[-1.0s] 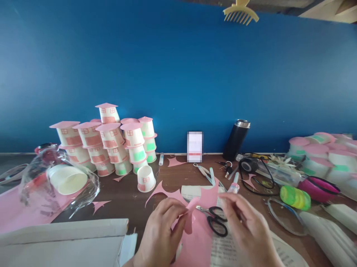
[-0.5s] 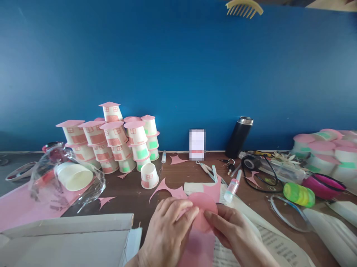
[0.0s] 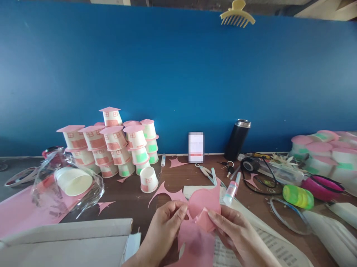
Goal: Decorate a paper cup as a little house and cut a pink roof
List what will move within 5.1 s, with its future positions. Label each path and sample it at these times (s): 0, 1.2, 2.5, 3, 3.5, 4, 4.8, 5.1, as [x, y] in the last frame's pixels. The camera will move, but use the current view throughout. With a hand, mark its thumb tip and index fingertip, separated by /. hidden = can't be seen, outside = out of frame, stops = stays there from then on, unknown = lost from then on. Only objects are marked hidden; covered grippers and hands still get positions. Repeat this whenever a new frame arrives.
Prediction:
right hand: [208, 209]/[208, 224] [203, 211]/[207, 224] [205, 212]/[210, 225] [205, 211]/[215, 224] [203, 210]/[212, 223] [203, 211]/[211, 225] [201, 211]/[203, 224] [199, 215]/[199, 223]

